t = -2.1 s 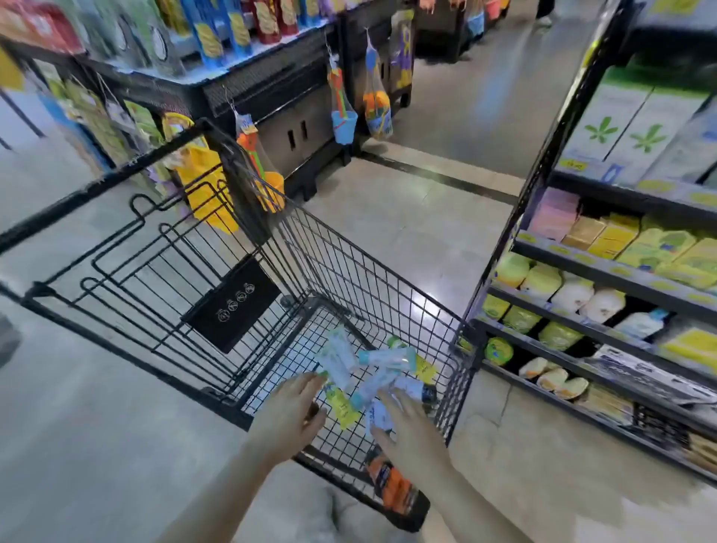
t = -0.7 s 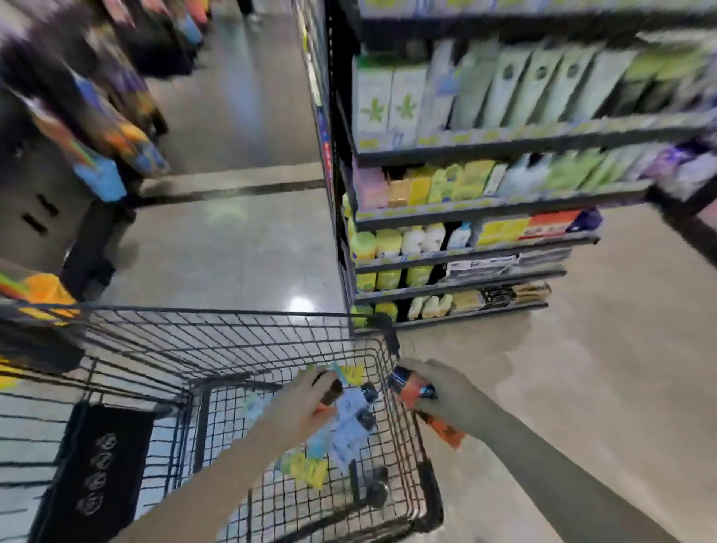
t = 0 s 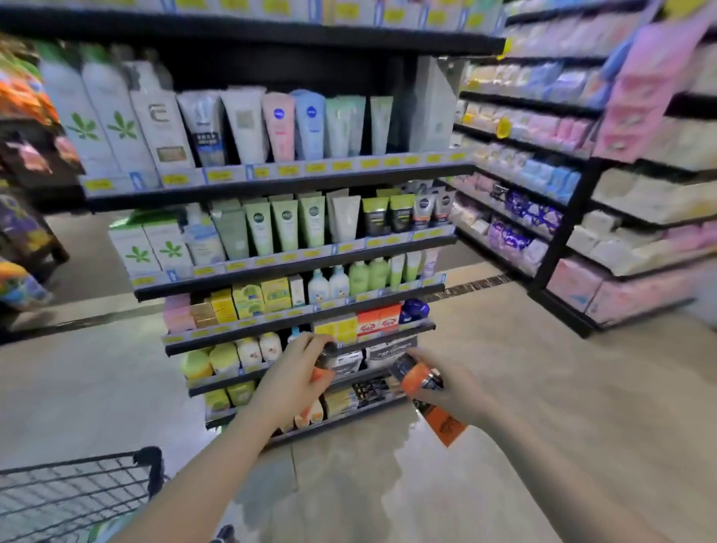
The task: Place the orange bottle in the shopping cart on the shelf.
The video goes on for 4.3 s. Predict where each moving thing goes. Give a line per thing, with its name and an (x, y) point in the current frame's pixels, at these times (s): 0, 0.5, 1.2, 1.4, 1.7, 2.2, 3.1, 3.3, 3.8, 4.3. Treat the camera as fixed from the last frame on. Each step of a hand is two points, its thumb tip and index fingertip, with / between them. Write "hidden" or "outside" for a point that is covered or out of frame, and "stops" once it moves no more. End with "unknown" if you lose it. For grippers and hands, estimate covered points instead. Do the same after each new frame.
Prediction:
orange L'Oreal tube: (429, 400) (461, 227) (467, 136) (460, 126) (467, 142) (459, 141) (447, 125) (447, 125) (463, 109) hidden
orange L'Oreal tube: (323, 364) (386, 220) (421, 144) (432, 139) (436, 140) (435, 142) (432, 137) (439, 136) (458, 114) (464, 108)
left hand: (333, 368)/(334, 335) (390, 226)/(391, 202) (418, 155)/(418, 133) (426, 152)/(425, 130) (427, 151)/(425, 130) (427, 151)/(427, 132) (427, 149)/(427, 128) (436, 142)/(434, 120) (455, 102)/(439, 90) (455, 131)/(447, 120)
right hand: (412, 389)/(407, 347) (450, 227)/(445, 195) (457, 141)/(450, 116) (451, 131)/(441, 111) (468, 142)/(447, 138) (470, 145)/(468, 146) (449, 127)/(445, 115) (453, 127)/(458, 104) (452, 133)/(451, 129) (465, 107)/(464, 97)

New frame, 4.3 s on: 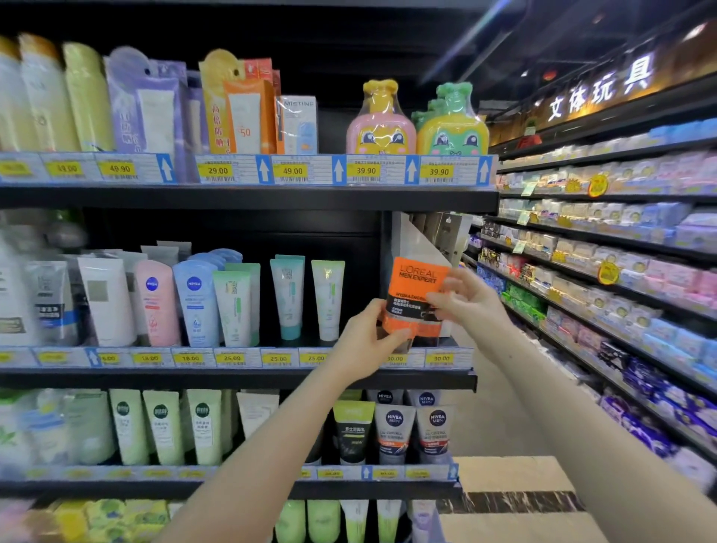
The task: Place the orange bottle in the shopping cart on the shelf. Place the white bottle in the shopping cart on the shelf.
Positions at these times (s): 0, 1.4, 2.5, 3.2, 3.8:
orange L'Oreal tube: (413, 302) (431, 313) stops
left hand: (411, 331)/(402, 309) (405, 367)/(380, 354) (340, 421)/(319, 378) outside unknown
right hand: (428, 295)/(430, 278) (438, 321)/(434, 310) (403, 398)/(413, 356) outside unknown

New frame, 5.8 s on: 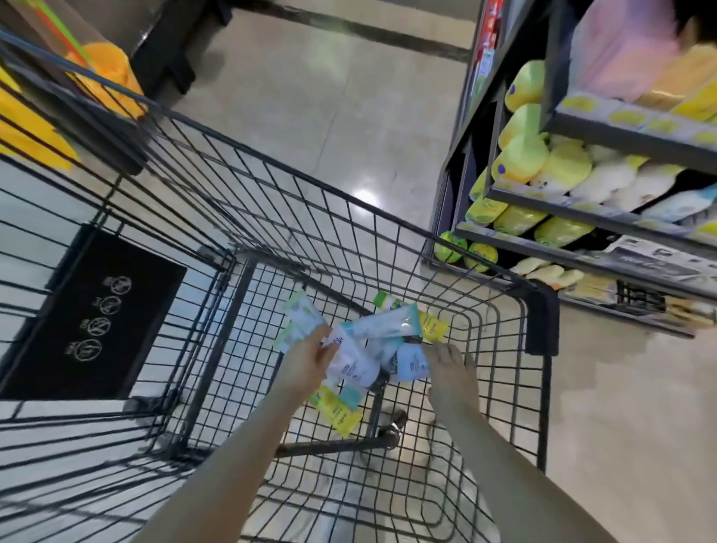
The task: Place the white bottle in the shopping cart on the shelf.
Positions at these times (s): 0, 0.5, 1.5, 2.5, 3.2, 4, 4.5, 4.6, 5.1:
white L'Oreal tube: (420, 355) (419, 346) outside hidden hidden hidden hidden hidden hidden
white L'Oreal tube: (354, 359) (344, 334) outside hidden hidden hidden hidden hidden hidden
left hand: (333, 347)/(335, 336) (324, 317)/(327, 304) unknown

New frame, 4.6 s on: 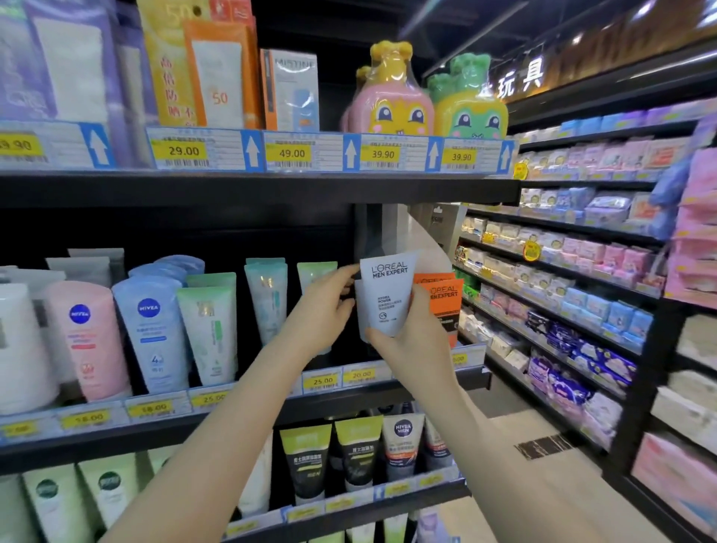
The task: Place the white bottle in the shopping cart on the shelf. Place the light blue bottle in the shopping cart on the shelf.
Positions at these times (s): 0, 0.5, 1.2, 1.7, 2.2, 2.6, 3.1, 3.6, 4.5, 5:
white L'Oreal tube: (388, 297) (381, 316) (388, 316) (388, 322) stops
left hand: (352, 300)/(358, 263) (342, 376)/(322, 386) (341, 373)/(325, 380) (322, 440)/(317, 385) outside unknown
right hand: (365, 331)/(400, 293) (371, 347)/(401, 318) (373, 346)/(409, 311) (362, 399)/(384, 351) outside unknown

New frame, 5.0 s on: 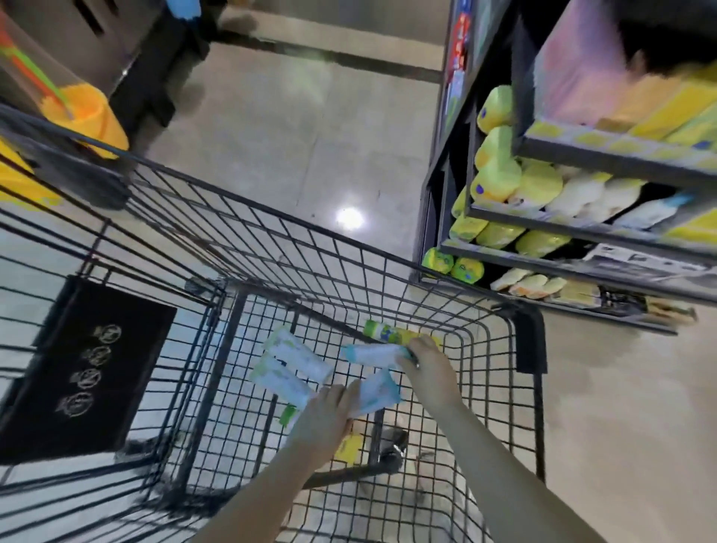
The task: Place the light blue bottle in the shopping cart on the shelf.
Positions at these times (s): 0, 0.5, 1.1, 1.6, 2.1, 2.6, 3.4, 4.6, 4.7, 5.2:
light blue tube: (378, 355) (595, 387) hidden hidden hidden hidden hidden hidden hidden hidden
light blue tube: (374, 394) (443, 362) outside hidden hidden hidden hidden hidden hidden hidden
left hand: (351, 417)/(355, 377) (406, 400)/(413, 333) outside unknown
right hand: (401, 357)/(404, 356) (608, 359)/(608, 366) outside unknown

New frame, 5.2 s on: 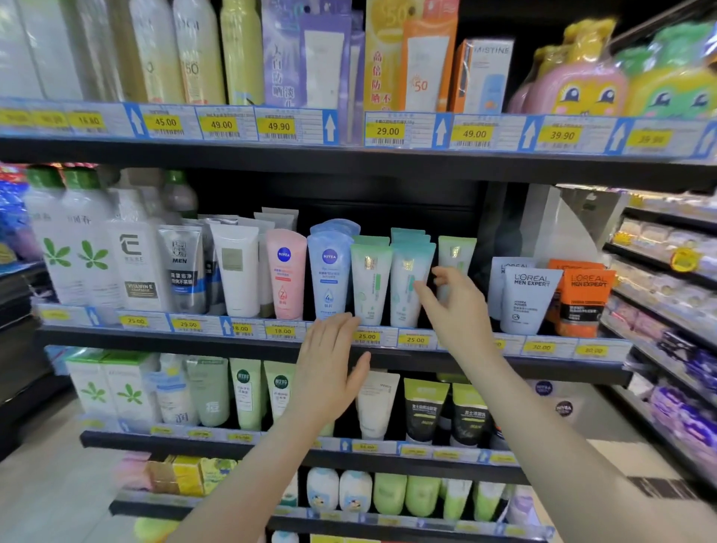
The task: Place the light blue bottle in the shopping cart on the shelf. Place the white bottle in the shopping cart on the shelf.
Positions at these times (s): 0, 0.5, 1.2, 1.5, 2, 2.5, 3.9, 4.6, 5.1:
left hand: (365, 352)/(357, 320) (358, 411)/(348, 365) outside unknown
right hand: (418, 280)/(431, 270) (420, 401)/(435, 358) outside unknown

